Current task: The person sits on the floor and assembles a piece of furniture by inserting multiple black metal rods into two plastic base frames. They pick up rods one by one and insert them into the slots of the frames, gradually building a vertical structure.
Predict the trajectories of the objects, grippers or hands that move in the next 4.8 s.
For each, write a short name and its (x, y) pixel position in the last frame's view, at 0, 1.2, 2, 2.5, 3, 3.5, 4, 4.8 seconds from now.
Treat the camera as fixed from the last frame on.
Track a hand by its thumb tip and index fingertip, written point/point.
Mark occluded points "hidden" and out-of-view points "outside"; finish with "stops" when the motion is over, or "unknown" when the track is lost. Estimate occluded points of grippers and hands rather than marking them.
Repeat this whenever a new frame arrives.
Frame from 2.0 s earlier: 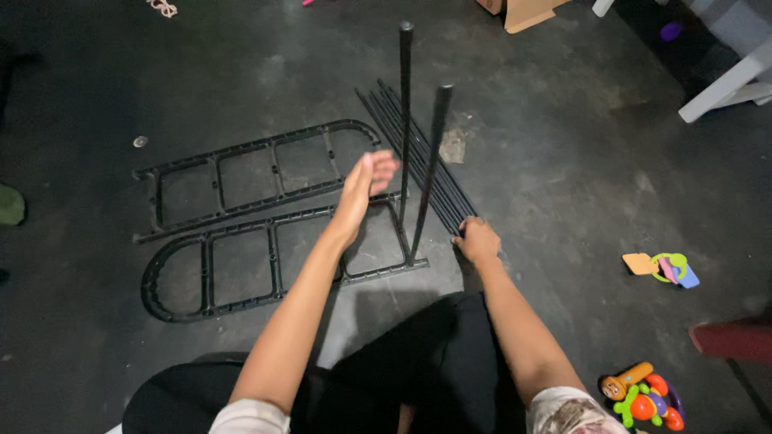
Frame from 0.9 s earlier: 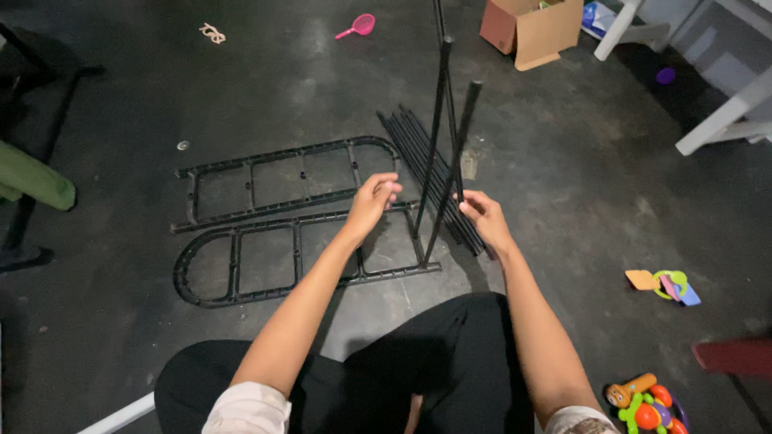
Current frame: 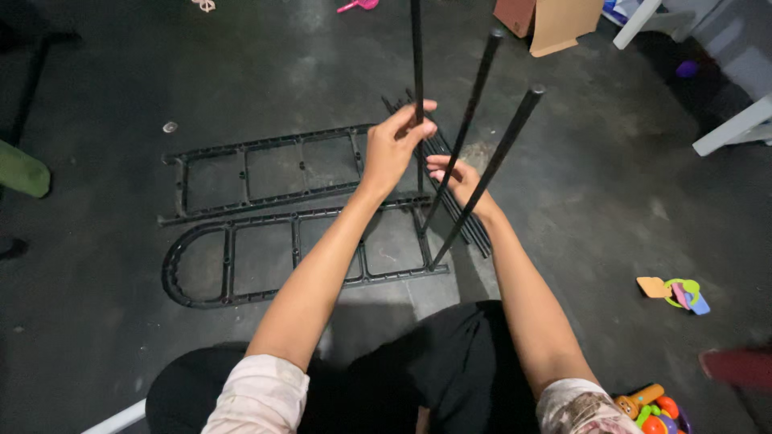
black metal rod: (417, 84) (460, 96) (462, 90) (459, 81) (461, 83) (447, 76) (470, 96) (452, 85)
left hand: (428, 127)/(428, 108) (433, 169)/(434, 159) (466, 69)/(468, 98) (459, 64)/(462, 93) (457, 60)/(463, 89) (439, 55)/(448, 81) (464, 77)/(467, 103) (450, 67)/(455, 94)
right hand: (436, 174)/(431, 161) (434, 156)/(434, 137) (434, 148)/(433, 141) (418, 182)/(420, 176) (427, 189)/(427, 184) (420, 186)/(423, 182) (426, 192)/(424, 184) (420, 187)/(422, 185)

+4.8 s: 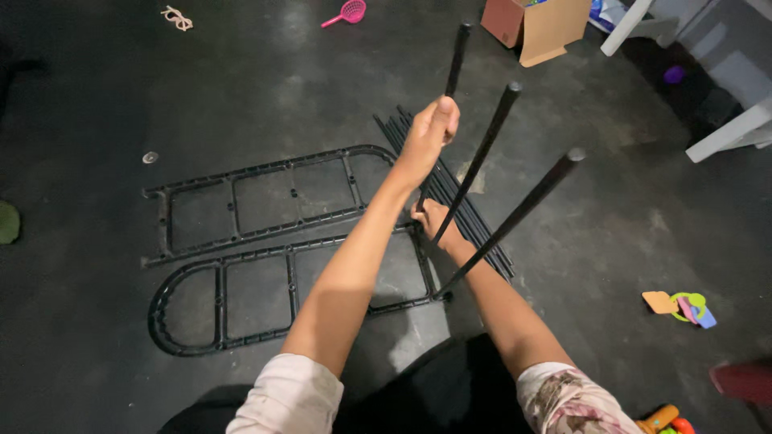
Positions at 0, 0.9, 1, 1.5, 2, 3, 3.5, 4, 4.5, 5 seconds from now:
black metal rod: (444, 115) (443, 136) stops
black metal rod: hidden hidden hidden (431, 202) (420, 203) (559, 162) (297, 199) (270, 203) (392, 186) (446, 142)
left hand: (443, 104)/(449, 130) (395, 263)/(397, 253) (396, 279)/(399, 269) (398, 294)/(403, 287) (399, 296)/(403, 288) (386, 300)/(393, 283) (317, 323)/(328, 290) (311, 327)/(302, 303) (325, 313)/(323, 291) (334, 314)/(335, 296)
right hand: (415, 214)/(417, 212) (475, 261)/(481, 249) (475, 264)/(481, 253) (473, 278)/(473, 260) (455, 269)/(460, 267) (487, 291)/(474, 279) (349, 352)/(335, 347) (341, 345)/(330, 324) (348, 269)/(347, 248) (377, 221)/(379, 211)

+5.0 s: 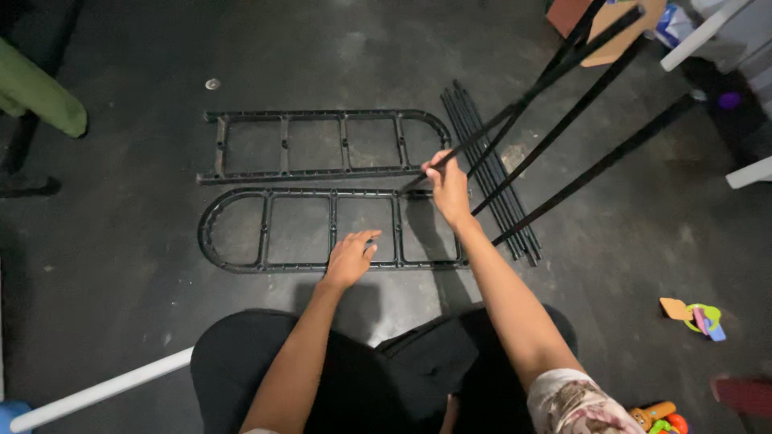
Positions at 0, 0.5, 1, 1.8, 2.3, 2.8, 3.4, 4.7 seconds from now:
black metal rod: (519, 104) (485, 91) (447, 78) (444, 81) (448, 81) (434, 65) (438, 81) (447, 83)
left hand: (375, 248)/(378, 232) (379, 249)/(382, 235) (392, 176)/(384, 156) (458, 72)/(455, 92) (458, 72)/(450, 100) (443, 53)/(433, 86) (448, 69)/(435, 101) (457, 68)/(448, 99)
right hand: (433, 170)/(437, 160) (421, 166)/(423, 156) (410, 165)/(411, 152) (395, 142)/(401, 133) (400, 149)/(405, 142) (404, 140)/(401, 148) (403, 142)/(399, 149) (416, 223)/(420, 202)

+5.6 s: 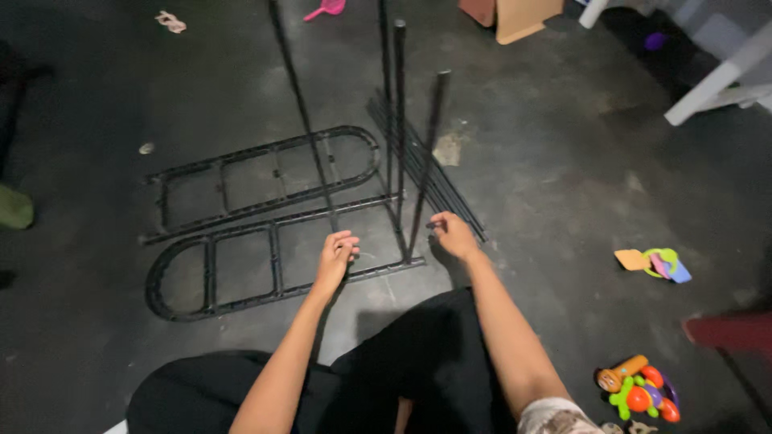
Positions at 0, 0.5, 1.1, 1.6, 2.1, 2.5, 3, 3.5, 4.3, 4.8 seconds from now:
black metal rod: hidden (409, 176) (447, 95) (485, 84) (280, 123) (258, 135) (312, 125) (313, 132) (320, 133) (313, 124)
left hand: (349, 242)/(350, 232) (353, 246)/(355, 239) (352, 239)/(355, 231) (351, 226)/(357, 213) (302, 209)/(309, 183) (289, 193)/(280, 176) (329, 197)/(322, 185) (328, 199)/(323, 190) stops
right hand: (437, 228)/(435, 220) (435, 235)/(443, 221) (452, 202)/(447, 196) (447, 205)/(440, 190) (333, 246)/(321, 239) (337, 243)/(332, 226) (365, 237)/(347, 218) (380, 247)/(367, 234) (377, 249)/(365, 235) (355, 224)/(357, 205)

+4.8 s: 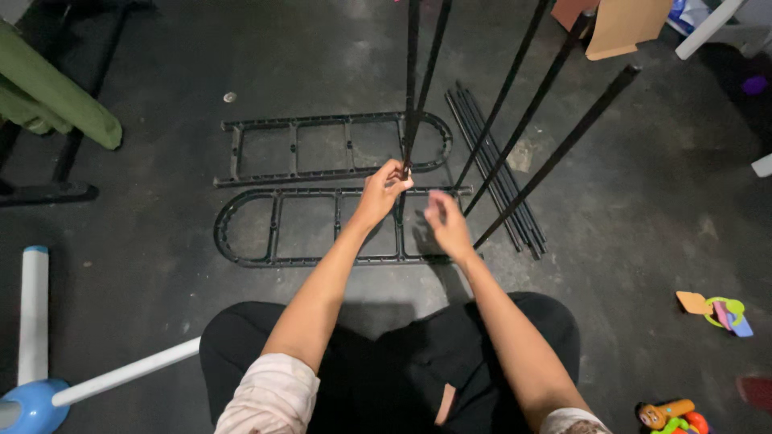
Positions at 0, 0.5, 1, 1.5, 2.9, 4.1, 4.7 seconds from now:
black metal rod: (410, 102) (418, 104) (414, 95) (422, 133) (424, 109) (438, 124) (463, 132)
left hand: (410, 183)/(406, 175) (413, 184)/(409, 172) (430, 158)/(429, 138) (432, 163)/(427, 151) (435, 144)/(427, 159) (441, 149)/(425, 169) (456, 160)/(448, 176)
right hand: (427, 210)/(432, 192) (402, 101)/(406, 132) (395, 94)/(405, 126) (398, 132)/(402, 153) (396, 178)/(398, 170) (403, 179)/(406, 173) (407, 186)/(415, 176)

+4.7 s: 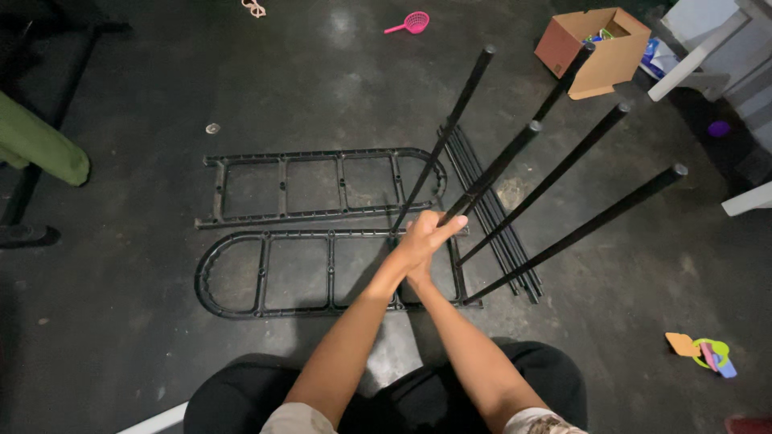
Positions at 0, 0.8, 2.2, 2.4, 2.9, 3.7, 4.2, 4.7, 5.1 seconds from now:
black metal rod: (470, 197) (433, 185) (423, 191) stops
black metal rod: hidden hidden (475, 202) (472, 206) (495, 186) (469, 174) (420, 176) (437, 188) (440, 191)
left hand: (461, 222)/(451, 235) (441, 211)/(420, 229) (444, 298)/(447, 291) (442, 299)/(445, 293) (449, 300)/(450, 293) (422, 263)/(448, 228) (422, 258)/(431, 240) (429, 269)/(435, 260) (434, 269)/(439, 257)
right hand: (403, 234)/(411, 223) (398, 227)/(398, 218) (494, 285)/(500, 267) (496, 286)/(503, 269) (517, 252)/(506, 261) (469, 296)/(455, 286) (401, 303)/(400, 289) (407, 306)/(404, 292) (408, 307)/(404, 296)

